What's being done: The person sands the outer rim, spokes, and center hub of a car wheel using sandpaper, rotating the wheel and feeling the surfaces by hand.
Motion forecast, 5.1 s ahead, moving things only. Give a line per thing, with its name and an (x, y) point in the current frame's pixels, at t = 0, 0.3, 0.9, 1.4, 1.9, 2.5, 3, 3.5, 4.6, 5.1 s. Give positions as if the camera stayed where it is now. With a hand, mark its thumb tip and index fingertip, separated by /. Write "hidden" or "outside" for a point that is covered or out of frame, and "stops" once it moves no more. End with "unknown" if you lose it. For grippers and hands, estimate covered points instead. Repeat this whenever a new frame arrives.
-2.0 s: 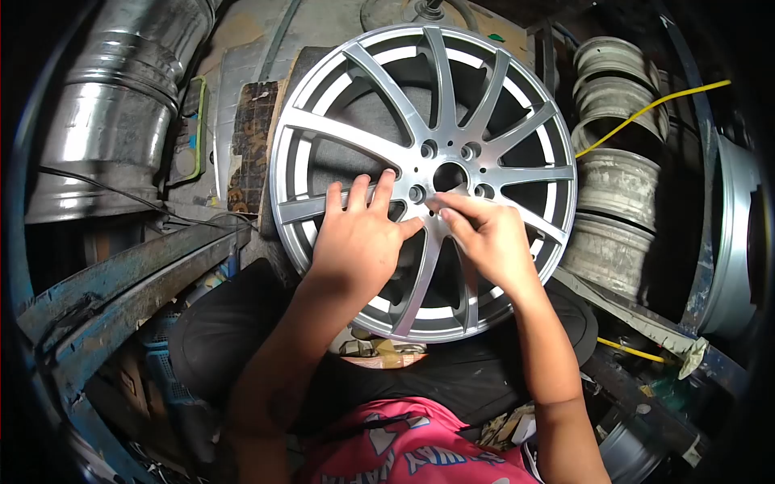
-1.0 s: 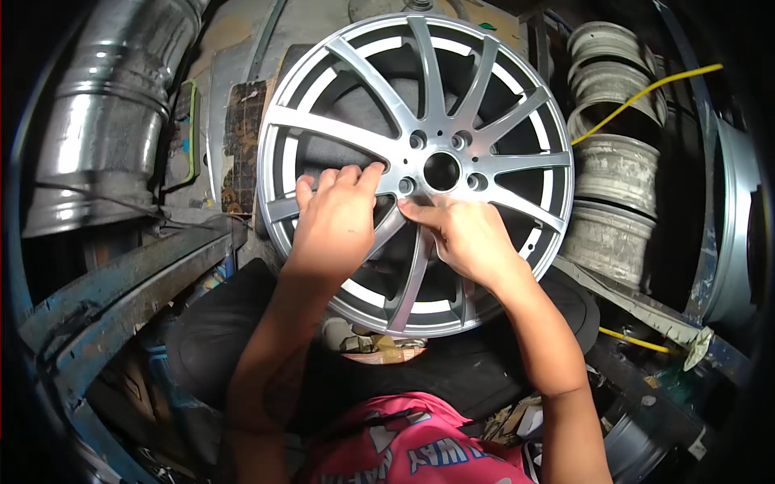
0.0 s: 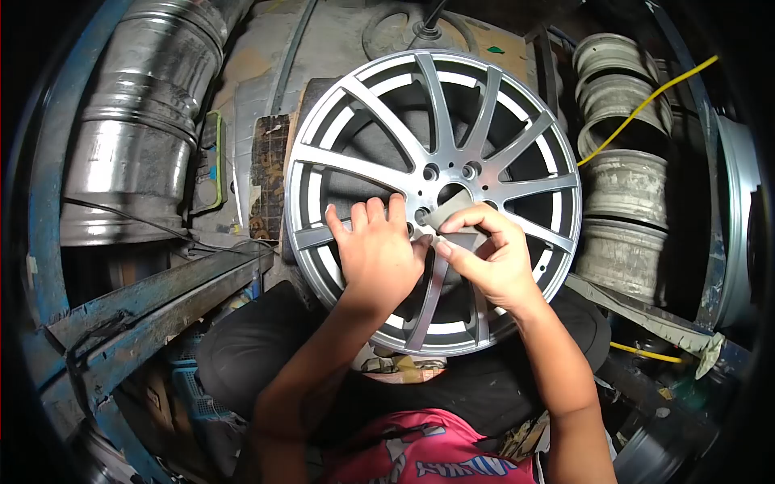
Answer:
silver multi-spoke car wheel: (441, 200) (440, 200) (437, 202) (424, 206) (433, 206) (437, 199) (439, 200) (441, 197) (435, 196) (442, 193)
small gray sandpaper piece: (448, 214) (462, 223) (448, 246) hidden hidden hidden hidden hidden hidden hidden
left hand: (413, 242)/(393, 199) (396, 238)/(393, 197) (394, 238)/(395, 199) (402, 242)/(392, 209) (415, 237)/(402, 198) (425, 225)/(412, 193) (425, 226)/(409, 196) (426, 225)/(413, 194) (445, 239)/(441, 215) (452, 239)/(444, 201)
right hand: (439, 253)/(442, 233) (467, 216)/(452, 220) (437, 252)/(439, 233) (440, 243)/(421, 228) (448, 235)/(440, 227) (453, 224)/(444, 214) (452, 218)/(443, 205) (452, 229)/(447, 221) (449, 217)/(463, 199) (443, 234)/(463, 195)

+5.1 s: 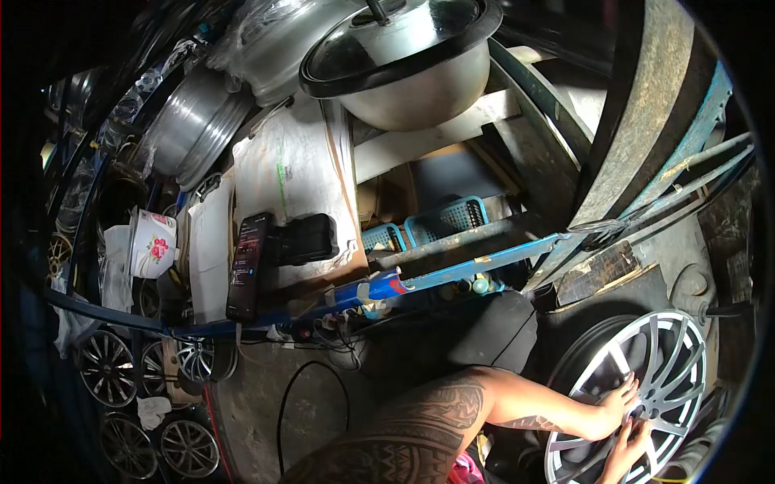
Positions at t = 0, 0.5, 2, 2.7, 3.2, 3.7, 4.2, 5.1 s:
small gray sandpaper piece: hidden (635, 421) (619, 420) (619, 410) (617, 413) (635, 416) (629, 414) (643, 423)
left hand: (607, 428)/(626, 409) (612, 415)/(622, 399) (620, 393)/(633, 381) stops
right hand: (624, 422)/(640, 419) (625, 428)/(629, 433) (608, 430)/(621, 413) (611, 427)/(623, 410) (610, 429)/(618, 414) (628, 431)/(639, 415) (625, 428)/(632, 413) (637, 437)/(641, 424)

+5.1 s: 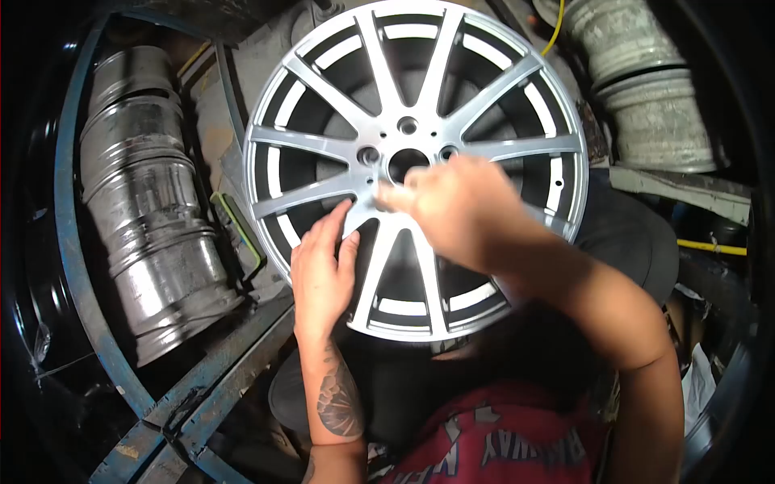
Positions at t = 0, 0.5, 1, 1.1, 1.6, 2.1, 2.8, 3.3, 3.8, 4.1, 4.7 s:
silver multi-spoke car wheel: (412, 167) (417, 174) (407, 175) (400, 179) (380, 195) (376, 202) (377, 203) (381, 201) (384, 202) (378, 215) (376, 216)
small gray sandpaper piece: (387, 197) (387, 227) (442, 245) (442, 257) (435, 270) (427, 269) (464, 204) (512, 89) (426, 100) (426, 147) (432, 265)
left hand: (353, 236)/(345, 207) (360, 242)/(339, 202) (422, 267)/(383, 216) (420, 266)/(378, 214) (379, 271)/(343, 222) (382, 267)/(349, 221) (342, 258)/(315, 226) (320, 271)/(316, 249) (381, 295)/(382, 281) (348, 303)/(342, 268) (390, 316)/(360, 241)
right hand: (414, 202)/(392, 194) (407, 238)/(404, 216) (454, 252)/(441, 240) (465, 261)/(442, 253) (463, 280)/(426, 279) (454, 275)/(418, 281) (478, 216)/(446, 205) (507, 88)/(503, 79) (424, 91)/(418, 80) (465, 175)/(434, 153) (434, 279)/(420, 253)

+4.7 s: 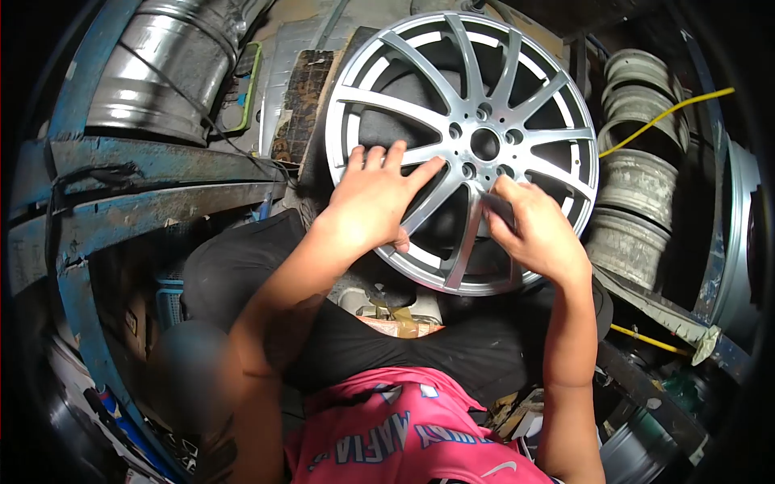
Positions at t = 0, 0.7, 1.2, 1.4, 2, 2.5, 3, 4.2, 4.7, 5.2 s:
silver multi-spoke car wheel: (470, 150) (472, 147) (499, 164) (493, 157) (481, 141) (470, 138) (469, 143) (471, 143) (466, 143) (463, 143)
small gray sandpaper piece: (498, 208) (466, 199) (491, 191) (516, 208) (461, 200) (451, 197) (450, 189) (479, 199) (439, 205) (440, 200)
left hand: (397, 237)/(441, 157) (412, 195)/(431, 151) (386, 254)/(413, 145) (398, 241)/(410, 136) (425, 215)/(424, 134) (398, 191)/(419, 140) (392, 173)/(420, 138) (429, 192)/(427, 137) (401, 182)/(417, 138) (393, 173)/(421, 137)
right hand: (490, 219)/(495, 194) (470, 216)/(474, 202) (492, 213)/(501, 185) (513, 228)/(525, 211) (463, 221)/(465, 204) (463, 217)/(445, 192) (463, 217)/(444, 190) (482, 218)/(489, 202) (449, 223)/(435, 204) (458, 228)/(428, 201)

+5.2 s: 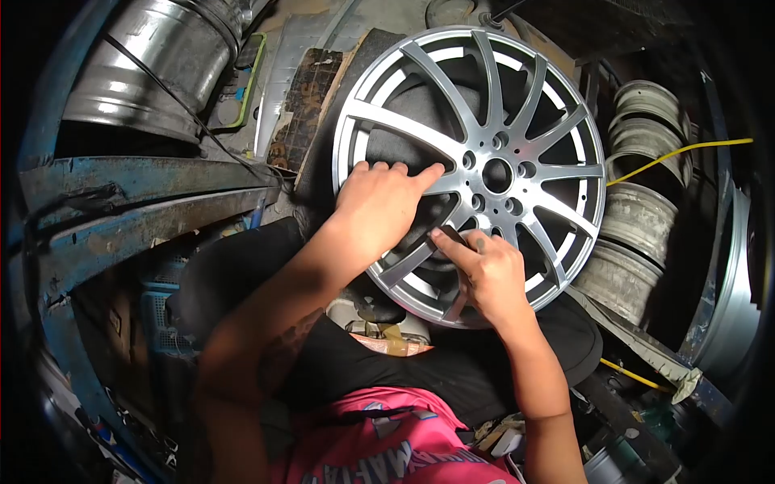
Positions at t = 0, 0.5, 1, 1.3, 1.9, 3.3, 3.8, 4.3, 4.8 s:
silver multi-spoke car wheel: (478, 177) (482, 178) (481, 177) (483, 177) (489, 181) (499, 198) (495, 193) (486, 197) (477, 196)
small gray sandpaper piece: (448, 235) (458, 219) (460, 223) (460, 228) (531, 192) (479, 228) (481, 236) (468, 279) (402, 300)
left hand: (401, 201)/(434, 165) (406, 203)/(436, 168) (406, 201)/(438, 168) (405, 201)/(436, 168) (427, 204)/(414, 174) (402, 249)/(426, 183) (365, 275)/(423, 181) (377, 283)/(440, 200) (344, 240)/(383, 174)
right hand: (463, 265)/(437, 236) (471, 249)/(452, 220) (470, 256)/(452, 223) (472, 251)/(450, 227) (528, 198)/(536, 187) (482, 250)/(495, 236) (488, 258)/(493, 235) (465, 283)/(461, 272) (414, 315)/(393, 298)

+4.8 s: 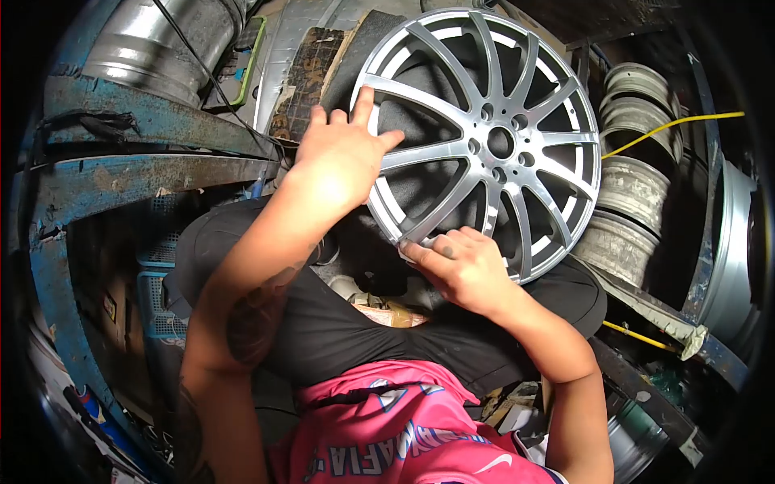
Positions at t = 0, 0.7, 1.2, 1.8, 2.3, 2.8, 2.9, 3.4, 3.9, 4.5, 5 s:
small gray sandpaper piece: (413, 249) (393, 251) (388, 250) (390, 245) (389, 246) (425, 245) (423, 252) (400, 240) (390, 236) (449, 227) (434, 232)
left hand: (353, 193)/(391, 130) (360, 167)/(386, 142) (370, 155)/(385, 147) (375, 155)/(385, 147) (365, 159)/(388, 147) (358, 162)/(390, 143) (360, 160)/(388, 143) (370, 153)/(385, 146) (374, 150)/(383, 144) (357, 179)/(387, 151) (359, 185)/(388, 149)
right hand: (425, 267)/(405, 246) (416, 273)/(400, 239) (412, 272)/(394, 241) (413, 265)/(393, 239) (413, 266)/(391, 234) (418, 241)/(410, 241) (414, 247)/(406, 249) (407, 261)/(402, 245) (409, 258)/(388, 239) (434, 235)/(439, 221) (422, 242)/(424, 236)

